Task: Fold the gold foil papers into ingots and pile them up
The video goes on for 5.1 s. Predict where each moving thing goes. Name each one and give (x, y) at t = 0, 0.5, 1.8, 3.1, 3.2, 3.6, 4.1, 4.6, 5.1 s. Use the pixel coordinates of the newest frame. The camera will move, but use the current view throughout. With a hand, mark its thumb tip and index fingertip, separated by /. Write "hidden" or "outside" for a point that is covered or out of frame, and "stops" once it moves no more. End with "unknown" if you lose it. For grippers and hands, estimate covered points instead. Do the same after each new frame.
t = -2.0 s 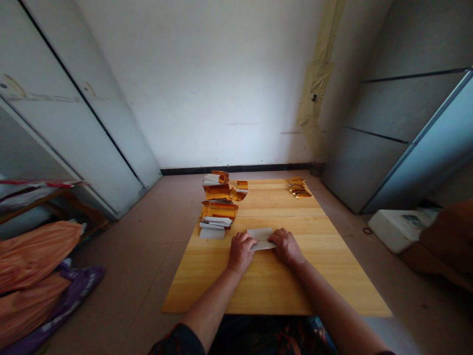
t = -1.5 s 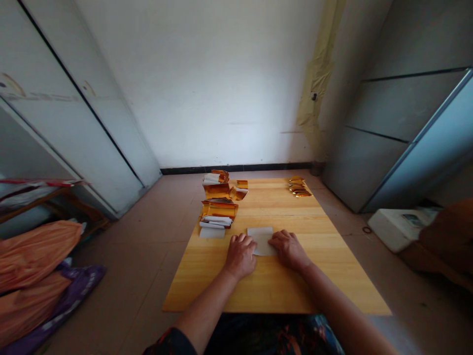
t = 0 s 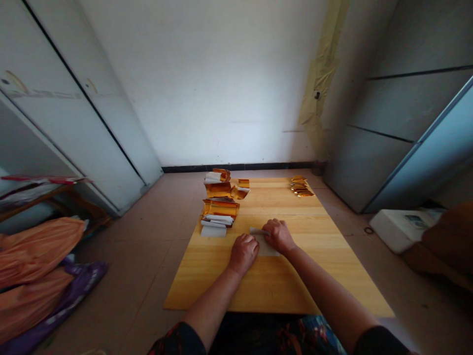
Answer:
left hand: (257, 244)/(257, 249) (255, 244)/(260, 237) (257, 250)/(266, 247) (264, 255)/(264, 251) (263, 256)/(265, 251) (261, 259)/(264, 254) stops
right hand: (267, 236)/(264, 233) (264, 244)/(261, 241) (277, 252)/(271, 248) (271, 251)/(270, 253) (271, 249)/(270, 252) (269, 246)/(270, 247) (271, 246)/(271, 246) (276, 245)/(272, 247) (273, 245)/(271, 241)

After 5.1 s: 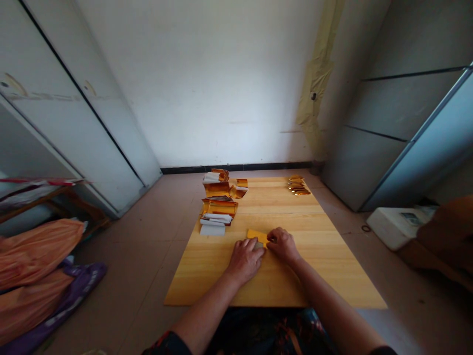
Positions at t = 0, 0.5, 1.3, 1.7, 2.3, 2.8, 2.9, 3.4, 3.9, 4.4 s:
left hand: (259, 257)/(265, 251) (258, 258)/(266, 248) (259, 244)/(262, 245) (261, 248)/(263, 250) (262, 248)/(260, 252) (261, 250)/(262, 249) (262, 250)/(262, 249) (262, 249)/(263, 249) stops
right hand: (271, 242)/(269, 239) (275, 243)/(269, 245) (270, 248)/(265, 249) (269, 250)/(265, 251) (269, 251)/(266, 248) (266, 246)/(266, 248) (267, 246)/(267, 248) (266, 250)/(264, 246) (265, 250)/(267, 253) (269, 250)/(266, 250)

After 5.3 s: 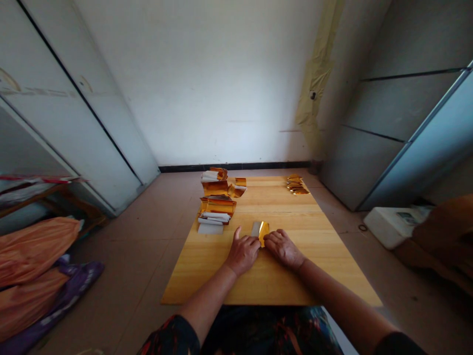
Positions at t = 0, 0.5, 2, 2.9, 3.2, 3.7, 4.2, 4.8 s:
left hand: (258, 246)/(260, 248) (258, 250)/(260, 251) (256, 248)/(259, 251) (252, 254)/(258, 250) stops

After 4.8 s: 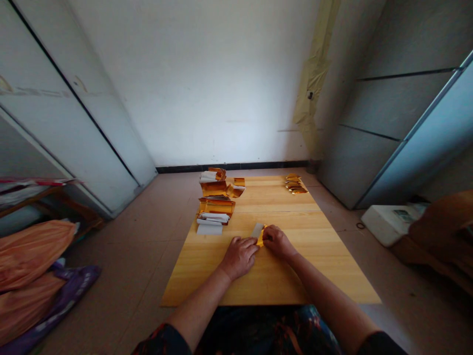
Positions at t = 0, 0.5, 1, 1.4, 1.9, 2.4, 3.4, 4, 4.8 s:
left hand: (253, 254)/(261, 250) (255, 252)/(260, 251) (249, 240)/(249, 243) (251, 241)/(250, 246) (252, 248)/(251, 250) (252, 250)/(252, 250) (253, 253)/(254, 252) (254, 254)/(259, 248) (253, 256)/(260, 249)
right hand: (268, 240)/(265, 242) (268, 242)/(264, 240) (259, 252)/(260, 257) (259, 255)/(262, 258) (262, 254)/(263, 259) (262, 249)/(263, 254) (265, 244)/(267, 249) (264, 243)/(267, 245) (263, 242)/(266, 241)

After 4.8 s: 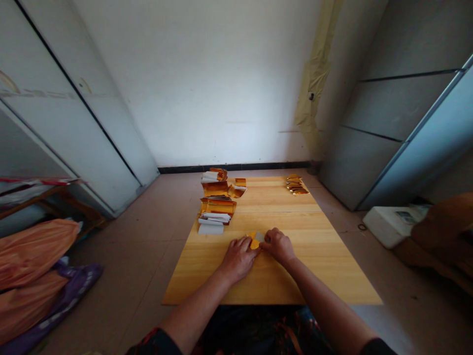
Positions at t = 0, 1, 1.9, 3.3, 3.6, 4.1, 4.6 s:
right hand: (264, 243)/(267, 242) (262, 246)/(267, 241) (266, 261)/(262, 258) (262, 252)/(260, 255) (261, 250)/(262, 252) stops

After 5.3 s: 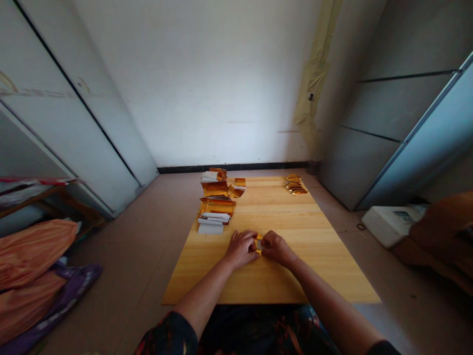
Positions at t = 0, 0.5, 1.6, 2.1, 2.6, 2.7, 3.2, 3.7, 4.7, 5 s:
gold foil paper with white backing: (259, 245) (260, 244) (254, 236) (257, 234) (257, 235) (257, 235) (259, 236) (259, 234) stops
left hand: (258, 255)/(255, 252) (258, 254)/(255, 251) (249, 243)/(251, 238) (251, 243)/(255, 234) (252, 239)/(252, 240) (253, 239)/(251, 241) (255, 245)/(256, 241) (248, 235)/(254, 232) stops
right hand: (268, 250)/(264, 247) (271, 247)/(265, 245) (258, 247)/(255, 245) (265, 239)/(266, 244) (262, 243)/(263, 243) (261, 244)/(263, 243) (265, 239)/(265, 243) (268, 234)/(265, 235) stops

